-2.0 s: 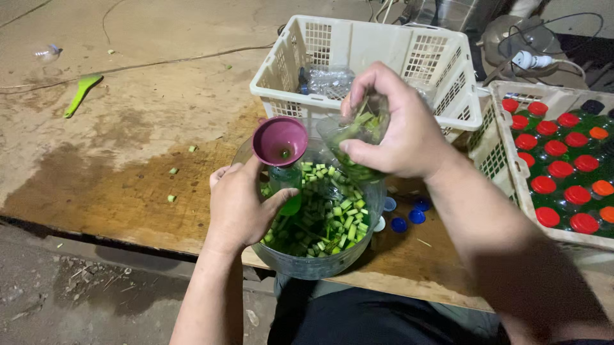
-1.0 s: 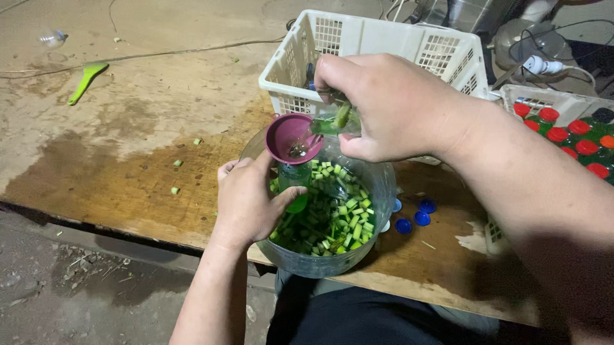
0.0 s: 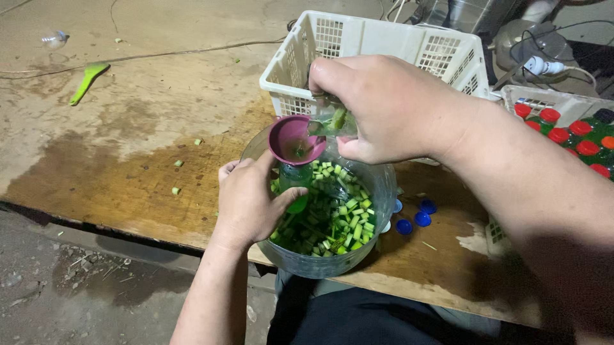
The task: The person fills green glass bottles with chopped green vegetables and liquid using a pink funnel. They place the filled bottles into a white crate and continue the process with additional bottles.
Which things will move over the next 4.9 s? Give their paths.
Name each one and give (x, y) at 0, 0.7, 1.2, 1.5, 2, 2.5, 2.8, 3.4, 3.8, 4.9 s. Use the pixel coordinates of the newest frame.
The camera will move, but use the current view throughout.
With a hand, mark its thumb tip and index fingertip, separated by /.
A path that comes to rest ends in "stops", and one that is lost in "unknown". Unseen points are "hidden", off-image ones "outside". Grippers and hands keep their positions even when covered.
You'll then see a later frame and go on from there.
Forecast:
pink funnel: (296, 141) (297, 142) (298, 144) (297, 143) (295, 143) (297, 144) (298, 144) (287, 137) (289, 137) (331, 161)
clear plastic scoop cup: (334, 118) (335, 117) (333, 118) (337, 114) (328, 119) (324, 124) (329, 120) (335, 158) (336, 199) (331, 210)
right hand: (337, 142)/(327, 92) (340, 141)/(330, 92) (335, 140)/(324, 92) (341, 134)/(328, 86) (336, 137)/(322, 89) (336, 144)/(321, 100) (338, 139)/(327, 95) (324, 174)/(328, 138) (333, 204)/(324, 173) (332, 169)/(329, 153)

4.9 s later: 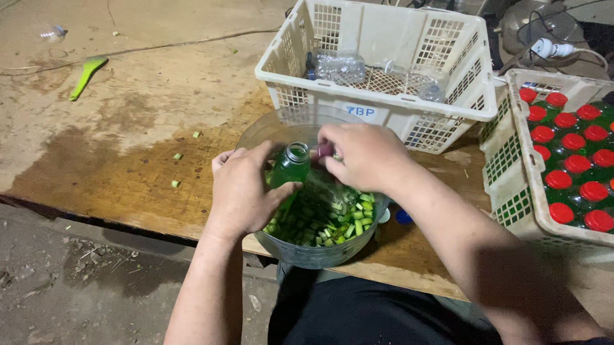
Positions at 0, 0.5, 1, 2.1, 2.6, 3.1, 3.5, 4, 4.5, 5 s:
small bottle of green liquid: (289, 172) (288, 166) (291, 172) (302, 176) (309, 173) (308, 171) (307, 173) (304, 168) (293, 168) (294, 169)
pink funnel: (325, 150) (357, 199) stops
left hand: (296, 188)/(280, 148) (291, 173)/(273, 132) (295, 184)/(282, 141) (305, 198)/(285, 151) (299, 207)/(293, 159) (295, 204)/(295, 157) (292, 200)/(290, 159) (292, 199)/(288, 156) (298, 192)/(279, 155) (294, 192)/(287, 157)
right hand: (328, 159)/(325, 143) (328, 166)/(306, 119) (317, 181)/(297, 148) (316, 186)/(314, 177) (336, 181)/(310, 165) (344, 193)/(318, 169) (341, 196)/(332, 183) (325, 180)/(317, 163) (304, 177)/(302, 136) (321, 207)/(319, 183)

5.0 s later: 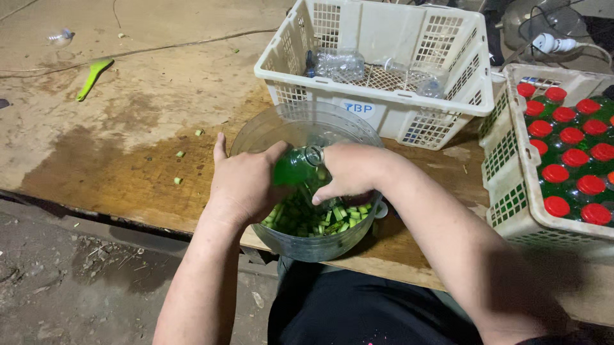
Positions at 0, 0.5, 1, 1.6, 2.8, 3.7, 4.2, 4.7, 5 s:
small bottle of green liquid: (293, 165) (294, 162) (297, 163) (301, 163) (283, 154) (280, 154) (280, 156) (283, 159) (284, 161)
pink funnel: (354, 195) (354, 195) (354, 195) (354, 195) (354, 195) (347, 196) (336, 182) (329, 191) (329, 191)
left hand: (292, 187)/(285, 153) (288, 187)/(289, 145) (285, 187)/(293, 148) (285, 175)/(295, 145) (298, 169)/(266, 135) (295, 173)/(266, 134) (293, 173)/(267, 136) (293, 178)/(274, 136) (291, 179)/(275, 137)
right hand: (319, 203)/(318, 179) (322, 188)/(328, 174) (323, 194)/(321, 178) (325, 196)/(325, 181) (327, 182)/(331, 176) (351, 181)/(356, 182) (335, 170)/(336, 166) (321, 173)/(287, 139) (318, 175)/(293, 158)

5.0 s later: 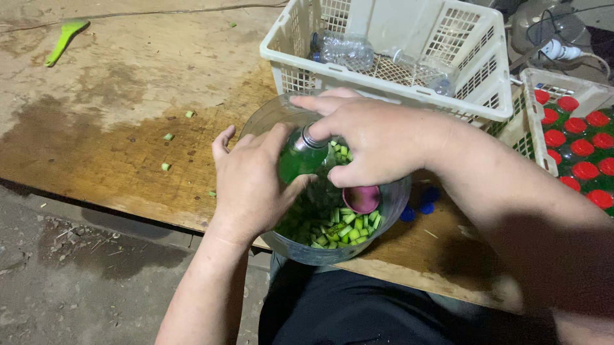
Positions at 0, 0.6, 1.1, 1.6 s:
right hand: (340, 177)/(311, 155) (330, 181)/(315, 159) (301, 173)/(297, 152) (314, 169)/(301, 143)

